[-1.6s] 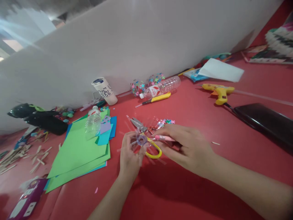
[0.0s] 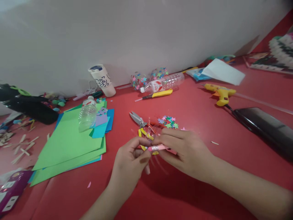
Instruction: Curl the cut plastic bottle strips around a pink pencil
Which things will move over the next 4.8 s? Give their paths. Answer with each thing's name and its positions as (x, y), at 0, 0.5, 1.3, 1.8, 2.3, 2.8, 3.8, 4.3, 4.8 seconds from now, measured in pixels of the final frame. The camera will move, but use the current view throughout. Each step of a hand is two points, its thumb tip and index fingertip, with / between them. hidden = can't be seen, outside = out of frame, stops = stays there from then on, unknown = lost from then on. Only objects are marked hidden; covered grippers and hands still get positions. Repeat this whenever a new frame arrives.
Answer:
pink pencil: (163, 147) (154, 142) (163, 126) (157, 144) (161, 143) (153, 155) (150, 155) (152, 155) (153, 154)
left hand: (151, 150)/(151, 149) (144, 139)/(141, 139) (145, 155)/(150, 157) (146, 157)/(150, 159) (148, 157)/(149, 160) (151, 157)/(150, 157) (150, 157)/(150, 156) (151, 158)/(151, 154) (152, 157)/(153, 157)
right hand: (160, 145)/(156, 150) (158, 143)/(153, 148) (166, 127)/(165, 133) (159, 147)/(157, 149) (165, 145)/(161, 146) (159, 157)/(153, 158) (158, 158)/(155, 159) (159, 156)/(156, 159) (155, 154)/(157, 157)

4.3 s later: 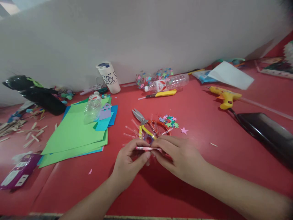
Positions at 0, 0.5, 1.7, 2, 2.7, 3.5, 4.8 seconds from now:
right hand: (156, 151)/(154, 153) (153, 148)/(154, 151) (152, 143)/(153, 150) (153, 143)/(153, 147) (153, 146)/(152, 149) (152, 144)/(152, 149) (152, 146)/(153, 153)

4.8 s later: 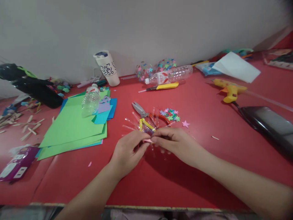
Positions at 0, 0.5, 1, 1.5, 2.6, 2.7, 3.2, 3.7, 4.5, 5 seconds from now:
pink pencil: (150, 141) (151, 136) (151, 139) (150, 139) (151, 138) (159, 146) (158, 138) (153, 134) stops
clear plastic bottle top cut into strips: (149, 131) (149, 131) (148, 134) (150, 133) (150, 132) (151, 130) (150, 131) (152, 131) (154, 135) (155, 135)
left hand: (146, 142)/(151, 140) (147, 139)/(143, 130) (150, 142)/(150, 145) (149, 140)/(151, 140) (141, 147)/(148, 144) (138, 144)/(148, 143) (149, 140)/(150, 137) (154, 138)/(153, 137) (154, 139)/(156, 137) (153, 139)/(157, 139)
right hand: (153, 138)/(154, 146) (153, 134)/(155, 141) (152, 139)/(155, 144) (153, 138)/(153, 143) (152, 136)/(156, 145) (151, 138)/(156, 145) (153, 133)/(153, 137) (155, 134)/(155, 139) stops

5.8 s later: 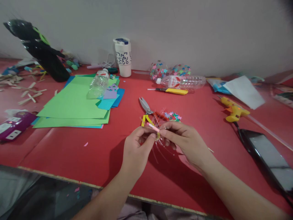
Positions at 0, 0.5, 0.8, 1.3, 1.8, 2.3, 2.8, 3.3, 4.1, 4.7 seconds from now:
pink pencil: (158, 131) (157, 131) (157, 132) (156, 133) (157, 132) (158, 133) (159, 136) (169, 143) (160, 137) (157, 137)
clear plastic bottle top cut into strips: (159, 136) (161, 137) (161, 137) (160, 138) (160, 138) (161, 138) (159, 139) (160, 139) (158, 139) (154, 141)
right hand: (160, 130)/(160, 133) (159, 131)/(161, 137) (159, 131)/(159, 136) (159, 132)/(159, 138) (159, 131)/(158, 137) (160, 130)/(162, 139) (161, 133)/(163, 142) (161, 134)/(163, 138) (162, 135)/(162, 142) (159, 136)/(160, 145)

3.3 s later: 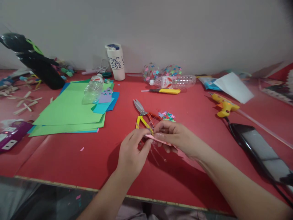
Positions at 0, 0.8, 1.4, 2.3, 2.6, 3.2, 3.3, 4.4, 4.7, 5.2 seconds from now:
pink pencil: (161, 142) (152, 137) (150, 137) (160, 134) (152, 140) (152, 139) (153, 139) (154, 134) (156, 133) (195, 114)
clear plastic bottle top cut into strips: (152, 139) (151, 139) (147, 141) (151, 134) (151, 132) (150, 132) (150, 132) (151, 133) (154, 135) (148, 134)
left hand: (147, 139)/(151, 135) (149, 140)/(149, 134) (149, 140)/(152, 135) (149, 141)/(154, 140) (148, 139)/(152, 138) (146, 138)/(151, 138) (146, 138)/(151, 138) (149, 136)/(151, 140) (150, 137)/(152, 140) (145, 135)/(147, 139)
right hand: (153, 134)/(156, 138) (154, 135)/(155, 141) (152, 136)/(153, 144) (152, 138)/(151, 141) (153, 140)/(154, 142) (154, 141)/(154, 141) (154, 141)/(154, 141) (153, 137)/(155, 138) (156, 135)/(159, 137) (186, 109)/(191, 125)

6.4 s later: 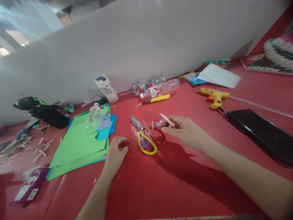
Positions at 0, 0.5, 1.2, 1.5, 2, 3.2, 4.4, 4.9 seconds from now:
pink pencil: (172, 123) (158, 134) (166, 95) (152, 72) (159, 77) (145, 92) (136, 117) (135, 113)
clear plastic bottle top cut into strips: (144, 140) (142, 138) (128, 115) (121, 101) (121, 87) (132, 91) (123, 92) (126, 92)
left hand: (127, 147)/(130, 141) (142, 143)/(140, 138) (133, 121)/(127, 117) (128, 110)/(121, 102) (126, 97)/(120, 94) (135, 106)/(131, 98) (130, 100)/(119, 97) (133, 106)/(123, 101)
right hand: (161, 129)/(162, 129) (152, 139)/(154, 137) (165, 95)/(166, 102) (151, 72)/(147, 79) (160, 75)/(154, 80) (144, 91)/(147, 97) (133, 117)/(143, 120) (132, 113)/(149, 125)

